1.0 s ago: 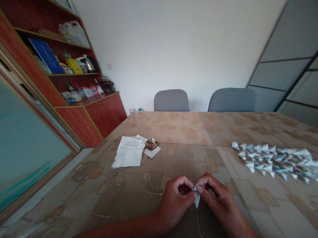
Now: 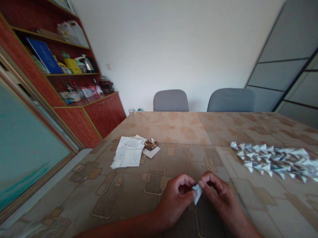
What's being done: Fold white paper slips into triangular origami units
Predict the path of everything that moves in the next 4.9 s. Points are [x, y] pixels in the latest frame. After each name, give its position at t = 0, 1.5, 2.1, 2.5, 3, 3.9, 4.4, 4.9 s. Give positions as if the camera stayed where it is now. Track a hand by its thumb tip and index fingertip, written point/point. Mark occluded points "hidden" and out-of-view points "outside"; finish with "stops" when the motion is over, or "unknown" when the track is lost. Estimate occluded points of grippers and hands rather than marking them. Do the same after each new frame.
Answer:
small folded white origami paper: [197, 193] [196, 189] [197, 192] [196, 187] [198, 189] [195, 192] [197, 184] [198, 188]
left hand: [198, 194]/[195, 190] [200, 190]/[195, 200] [200, 192]/[195, 201] [198, 189]/[192, 197] [197, 189]/[195, 199] [197, 186]/[197, 197] [198, 191]/[196, 200] [199, 191]/[196, 201]
right hand: [200, 182]/[203, 193] [200, 184]/[202, 192] [199, 183]/[203, 195] [201, 185]/[202, 186] [206, 178]/[211, 191] [199, 184]/[201, 190] [201, 182]/[202, 191] [201, 183]/[204, 194]

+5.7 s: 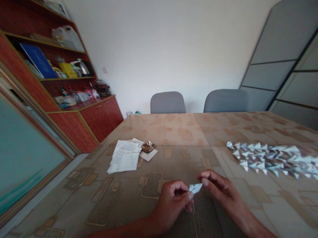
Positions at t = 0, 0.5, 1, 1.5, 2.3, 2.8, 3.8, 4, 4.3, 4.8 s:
small folded white origami paper: [196, 188] [195, 188] [195, 186] [196, 183] [195, 183] [194, 185] [194, 186] [193, 186] [191, 181] [194, 182]
left hand: [195, 193]/[190, 201] [194, 193]/[193, 200] [191, 185]/[192, 187] [194, 188]/[192, 184] [193, 185]/[192, 186] [192, 185]/[192, 185] [191, 185]/[194, 184] [192, 185]/[192, 180] [193, 184]/[189, 180] [192, 192]/[190, 177]
right hand: [203, 180]/[201, 184] [197, 188]/[200, 196] [200, 186]/[201, 191] [206, 177]/[200, 177] [199, 184]/[196, 182] [199, 185]/[195, 179] [199, 184]/[195, 177] [199, 185]/[196, 184] [200, 183]/[201, 188] [194, 186]/[195, 186]

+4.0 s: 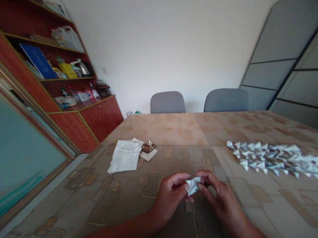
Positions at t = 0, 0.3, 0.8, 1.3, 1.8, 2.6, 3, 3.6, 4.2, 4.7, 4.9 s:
small folded white origami paper: [193, 186] [191, 181] [194, 181] [191, 186] [190, 188] [190, 189] [190, 190] [190, 189] [194, 191] [190, 188] [188, 190]
left hand: [192, 184]/[192, 180] [193, 183]/[189, 179] [192, 192]/[190, 177] [189, 182]/[186, 181] [189, 183]/[191, 184] [189, 185]/[193, 185] [190, 185]/[194, 186] [189, 187]/[194, 188] [194, 192]/[194, 190] [189, 192]/[192, 184] [192, 190]/[192, 188]
right hand: [199, 185]/[196, 183] [199, 183]/[201, 187] [194, 186]/[195, 186] [196, 189]/[193, 188] [196, 197]/[190, 193] [194, 196]/[189, 195] [193, 199]/[190, 199] [197, 195]/[193, 203] [198, 187]/[197, 193] [199, 189]/[195, 194] [198, 191]/[193, 196]

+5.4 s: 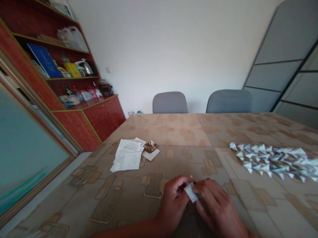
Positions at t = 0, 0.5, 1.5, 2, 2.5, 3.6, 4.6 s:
small folded white origami paper: [191, 192] [192, 192] [197, 193] [196, 193] [195, 196] stops
left hand: [195, 190]/[196, 187] [194, 192]/[197, 189] [198, 198]/[197, 188] [192, 198]/[197, 187] [199, 199]/[200, 195] [197, 201]/[203, 193] [197, 189]/[193, 195]

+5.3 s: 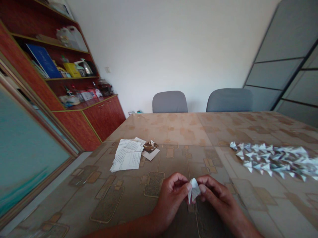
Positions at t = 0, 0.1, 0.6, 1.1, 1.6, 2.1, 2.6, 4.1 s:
small folded white origami paper: [194, 190] [193, 192] [193, 199] [195, 199] [192, 194] [193, 196] stops
left hand: [193, 184]/[190, 190] [194, 185]/[189, 190] [197, 189]/[193, 195] [200, 193]/[197, 195] [192, 182]/[194, 196] [194, 183]/[195, 196] [195, 187]/[195, 196] [195, 189]/[196, 195]
right hand: [199, 187]/[195, 192] [198, 188]/[194, 192] [195, 193]/[198, 195] [196, 190]/[202, 196] [198, 189]/[197, 194] [198, 190]/[198, 194] [199, 191]/[200, 196] [197, 188]/[198, 196]

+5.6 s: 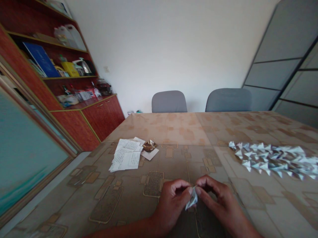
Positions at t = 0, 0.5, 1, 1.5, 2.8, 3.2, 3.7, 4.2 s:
left hand: [194, 188]/[194, 199] [195, 188]/[195, 196] [195, 188]/[193, 197] [195, 188]/[194, 196] [196, 189]/[194, 196] [197, 194]/[195, 201] [197, 192]/[196, 199] [199, 197]/[196, 200]
right hand: [197, 188]/[200, 198] [198, 185]/[199, 195] [194, 191]/[196, 195] [196, 190]/[197, 196] [197, 190]/[198, 196] [195, 194]/[198, 198] [196, 191]/[199, 198] [196, 190]/[201, 198]

